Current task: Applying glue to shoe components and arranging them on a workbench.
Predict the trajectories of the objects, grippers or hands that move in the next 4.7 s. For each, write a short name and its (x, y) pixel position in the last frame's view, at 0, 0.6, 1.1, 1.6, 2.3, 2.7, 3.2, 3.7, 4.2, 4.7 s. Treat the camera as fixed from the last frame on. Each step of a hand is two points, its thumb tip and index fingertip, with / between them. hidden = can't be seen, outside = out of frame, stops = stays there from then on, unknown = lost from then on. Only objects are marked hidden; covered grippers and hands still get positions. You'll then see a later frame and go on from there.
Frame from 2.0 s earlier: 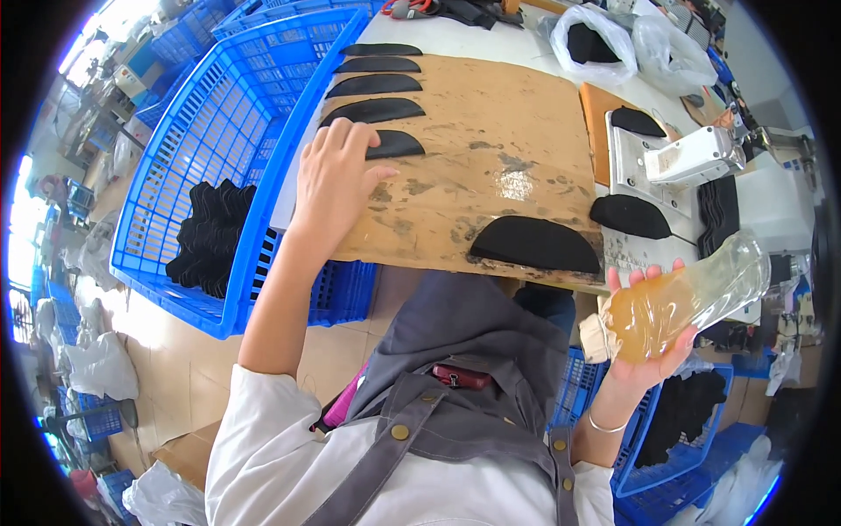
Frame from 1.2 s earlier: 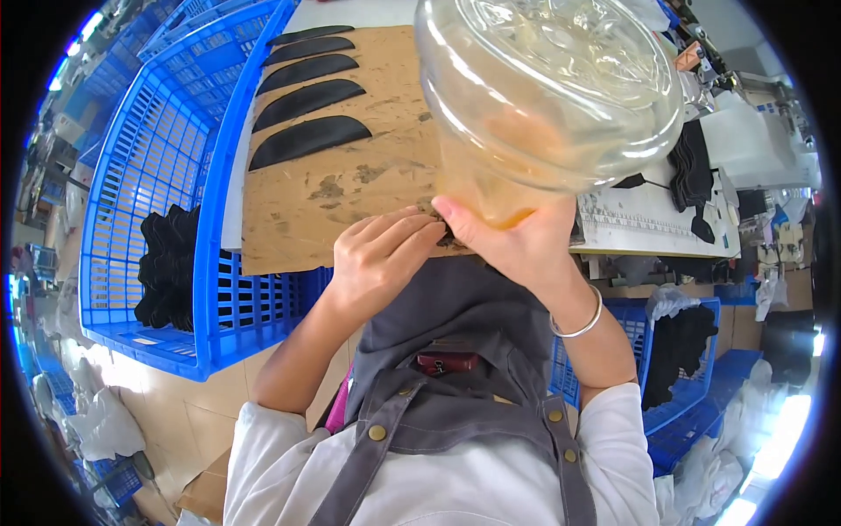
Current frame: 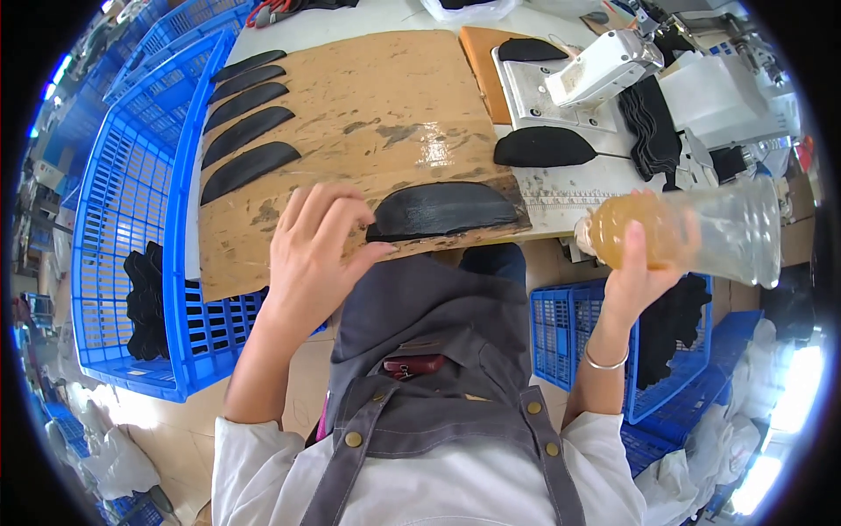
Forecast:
clear bottle of amber glue: (681, 233) (642, 243) (582, 225) (586, 223) (601, 226) (604, 226) (565, 180) (430, 106) (627, 157) (566, 158)
black half-moon shoe piece: (444, 209) (454, 202) (469, 201) (284, 109) (245, 206) (231, 210) (242, 209) stops
left hand: (375, 240)/(366, 223) (462, 223)/(449, 204) (463, 217)/(458, 205) (268, 116)/(257, 115) (262, 226)/(246, 216) (262, 227)/(236, 216) (354, 263)/(351, 239) (358, 257)/(360, 240) (361, 249)/(362, 238) (361, 243)/(360, 238)
right hand: (628, 221)/(672, 199) (642, 269)/(630, 203) (606, 253)/(558, 185) (616, 245)/(564, 179) (639, 266)/(585, 178) (644, 268)/(590, 177) (504, 221)/(541, 118) (348, 223)/(387, 120) (542, 186)/(602, 140) (450, 232)/(493, 161)

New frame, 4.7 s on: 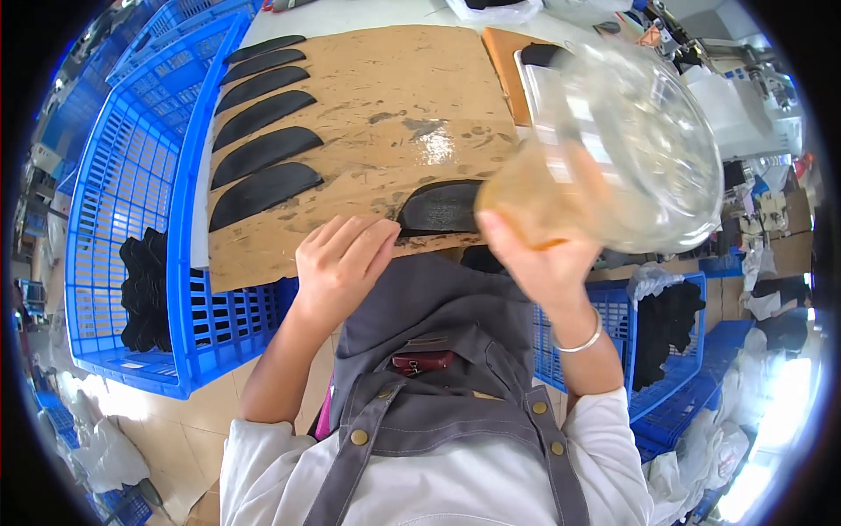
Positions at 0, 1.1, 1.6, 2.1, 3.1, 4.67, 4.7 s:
clear bottle of amber glue: (602, 168) (607, 220) (611, 218) (615, 216) (591, 165) (678, 215) (682, 225)
black half-moon shoe piece: (453, 206) (495, 204) (266, 223) (272, 235) stops
left hand: (389, 234)/(391, 229) (489, 197)/(480, 188) (288, 239)/(283, 243) (291, 253)/(285, 255) (391, 258)/(399, 228) (386, 235)/(386, 228) (390, 236)/(387, 228)
right hand: (488, 229)/(535, 164) (638, 245)/(591, 179) unknown

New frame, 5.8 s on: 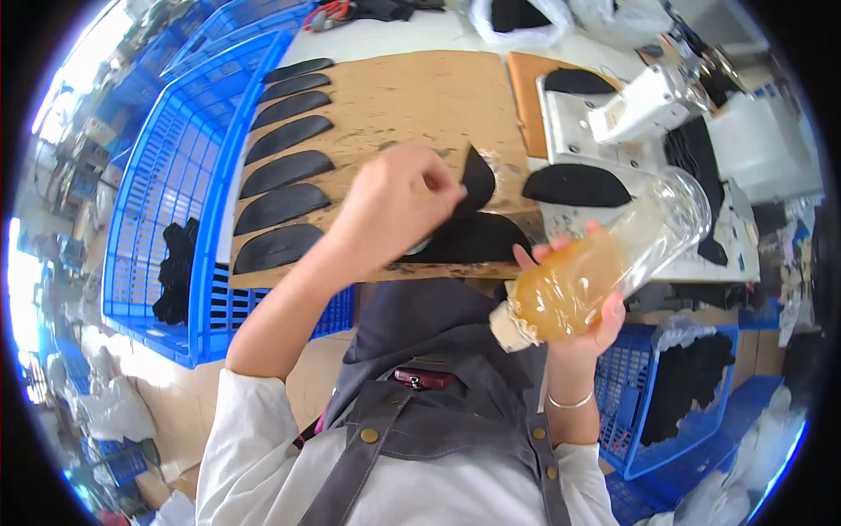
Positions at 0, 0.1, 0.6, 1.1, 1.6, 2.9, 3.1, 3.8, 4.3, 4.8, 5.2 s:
clear bottle of amber glue: (605, 263) (606, 265) (641, 291) (650, 287) hidden (652, 300) (650, 300) (645, 300) (650, 283) (655, 262) (511, 150)
black half-moon shoe piece: (463, 195) (400, 149) (379, 72) (389, 69) (390, 67) (386, 64) stops
left hand: (447, 194)/(433, 190) (389, 121)/(379, 125) (392, 74)/(391, 67) (399, 83)/(407, 63) (408, 81)/(409, 65) (391, 68)/(382, 61) (390, 70)/(379, 62) (361, 75)/(359, 52) (367, 70)/(362, 53) (413, 122)/(395, 121) (382, 274)/(386, 255)
right hand: (624, 296)/(586, 219) (628, 299)/(591, 223) (664, 335)/(633, 241) (668, 330)/(639, 240) unknown

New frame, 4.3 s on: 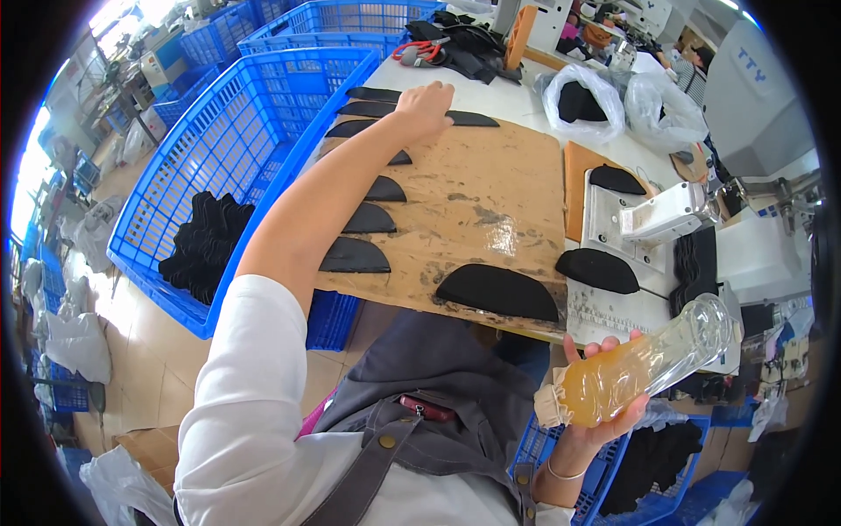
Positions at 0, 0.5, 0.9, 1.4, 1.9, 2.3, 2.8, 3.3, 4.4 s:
clear bottle of amber glue: (646, 349) (652, 332) (576, 233) (548, 221) (638, 267) (559, 248) (678, 340) (649, 360) (618, 334)
black half-moon shoe piece: (497, 291) (497, 291) (497, 291) (497, 291) (497, 291) (497, 291) (497, 291) (521, 293) (456, 135)
left hand: (445, 120)/(445, 103) (497, 186)/(481, 180) (424, 304)/(435, 289) (425, 304)/(436, 288) (425, 301)/(436, 288) (423, 297)/(433, 289) (435, 294)/(436, 286) (507, 309)/(511, 283) (460, 137)/(453, 132)

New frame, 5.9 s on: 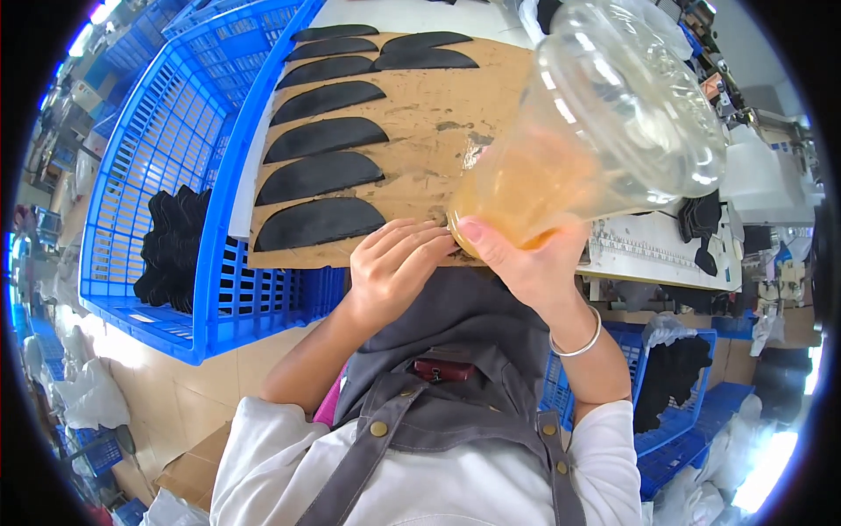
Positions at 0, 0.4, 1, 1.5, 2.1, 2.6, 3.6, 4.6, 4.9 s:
clear bottle of amber glue: (589, 138) (579, 137) (703, 273) (673, 222) (682, 296) (677, 296) (639, 259) (652, 272) (662, 273)
black half-moon shoe piece: (518, 229) (518, 229) (518, 229) (518, 229) (518, 229) (536, 227) (520, 191) (430, 84) (430, 82)
left hand: (442, 251)/(444, 239) (436, 254)/(445, 239) (440, 247)/(444, 240) (437, 243)/(442, 237) (539, 258)/(544, 234) (541, 247)/(539, 223) (525, 191)/(510, 183) (444, 98)/(425, 85) (459, 100)/(433, 62)
right hand: (460, 229)/(510, 145) (467, 208)/(538, 136) (653, 249)/(703, 217) (578, 250)/(619, 215) (680, 315)/(682, 262) (680, 321)/(672, 258) (654, 289)/(626, 225) (663, 304)/(636, 233) (671, 304)/(647, 232)

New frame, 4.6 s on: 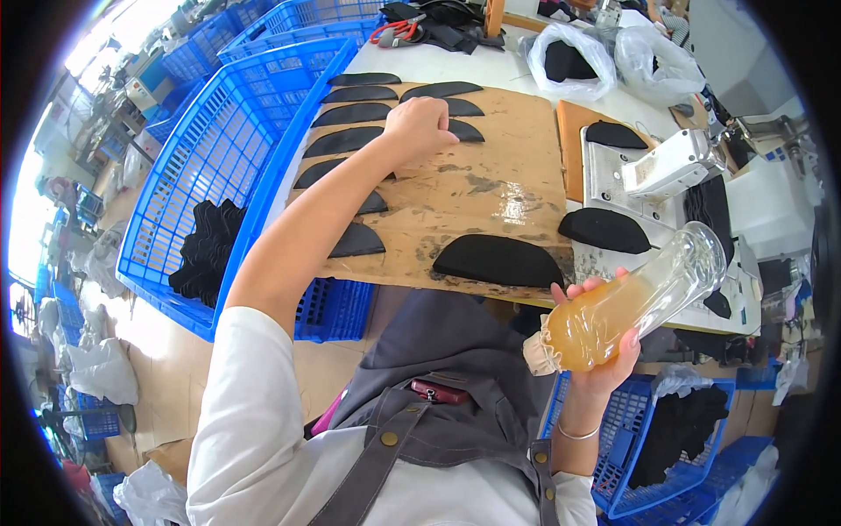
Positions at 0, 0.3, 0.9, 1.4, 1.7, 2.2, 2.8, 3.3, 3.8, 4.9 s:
clear bottle of amber glue: (631, 302) (640, 303) (550, 175) (577, 179) (671, 260) (600, 229) (673, 328) (631, 310) (621, 297) (625, 257)
black half-moon shoe piece: (499, 259) (499, 259) (499, 259) (499, 259) (499, 259) (499, 259) (499, 259) (517, 252) hidden (432, 160)
left hand: (452, 143)/(435, 132) (456, 145)/(433, 112) (434, 274)/(432, 264) (434, 274)/(434, 265) (433, 271)/(432, 263) (430, 270)/(428, 264) (515, 291)/(522, 263) (517, 264)/(509, 251) (438, 132)/(426, 132) (433, 274)/(435, 260)
right hand: (639, 334)/(619, 266) (647, 334)/(629, 263) (440, 250)/(487, 180) (477, 234)/(536, 183) (601, 262)/(664, 235) (499, 276)/(551, 227) (670, 344)/(677, 295) (653, 339)/(627, 270) (640, 325)/(611, 258) (550, 286)/(605, 218)

